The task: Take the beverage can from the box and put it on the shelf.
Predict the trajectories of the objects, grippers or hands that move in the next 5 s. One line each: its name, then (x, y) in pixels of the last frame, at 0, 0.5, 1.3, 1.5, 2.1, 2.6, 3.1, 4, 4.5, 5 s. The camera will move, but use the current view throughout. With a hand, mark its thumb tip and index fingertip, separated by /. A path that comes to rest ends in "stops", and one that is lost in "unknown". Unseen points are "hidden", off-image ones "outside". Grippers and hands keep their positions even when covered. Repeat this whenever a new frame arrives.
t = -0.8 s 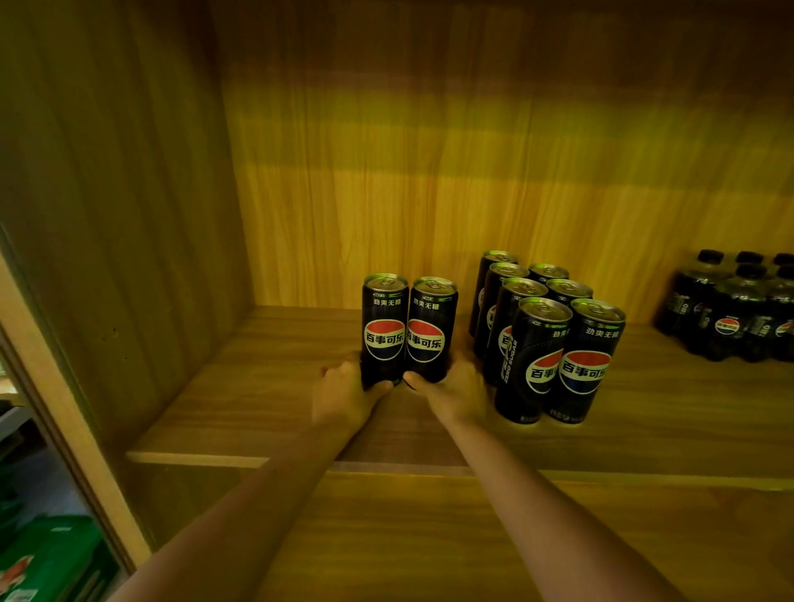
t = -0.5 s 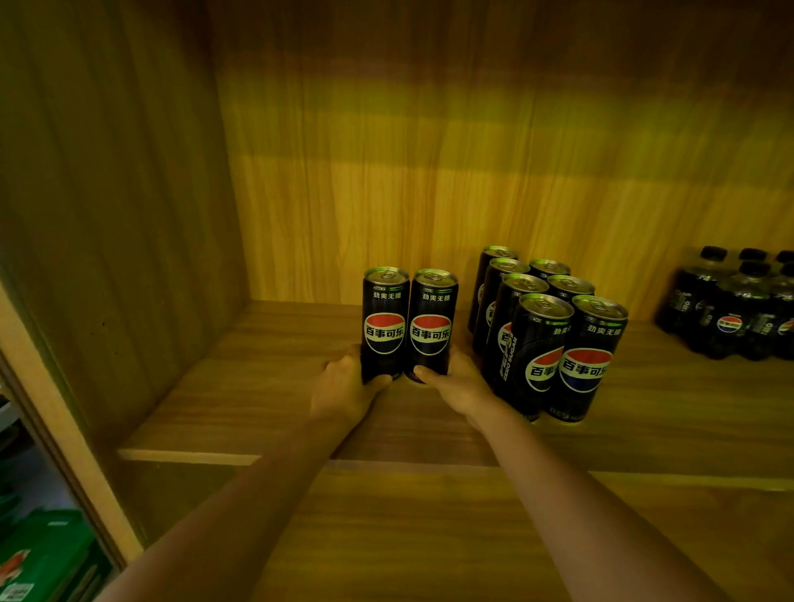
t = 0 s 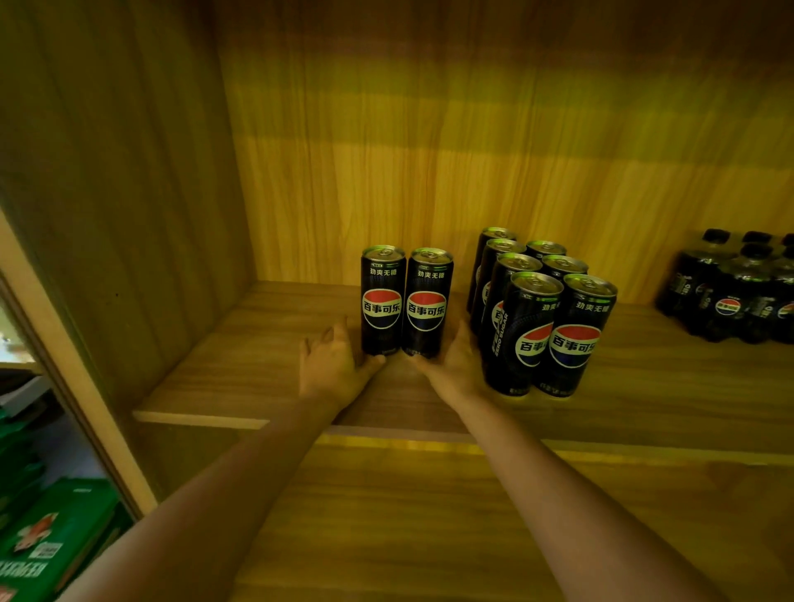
black Pepsi can: hidden hidden outside outside outside outside outside hidden (320, 353) (340, 319)
black Pepsi can: hidden hidden outside outside outside outside outside hidden (401, 358) (401, 327)
left hand: (384, 356)/(343, 316) (270, 464)/(227, 386) outside outside outside outside outside outside/(277, 487) (394, 339)/(375, 290) (401, 315)/(373, 278)
right hand: (402, 358)/(454, 312) (308, 487)/(337, 394) outside outside outside outside outside outside/(341, 464) (412, 333)/(442, 283) (414, 312)/(444, 274)

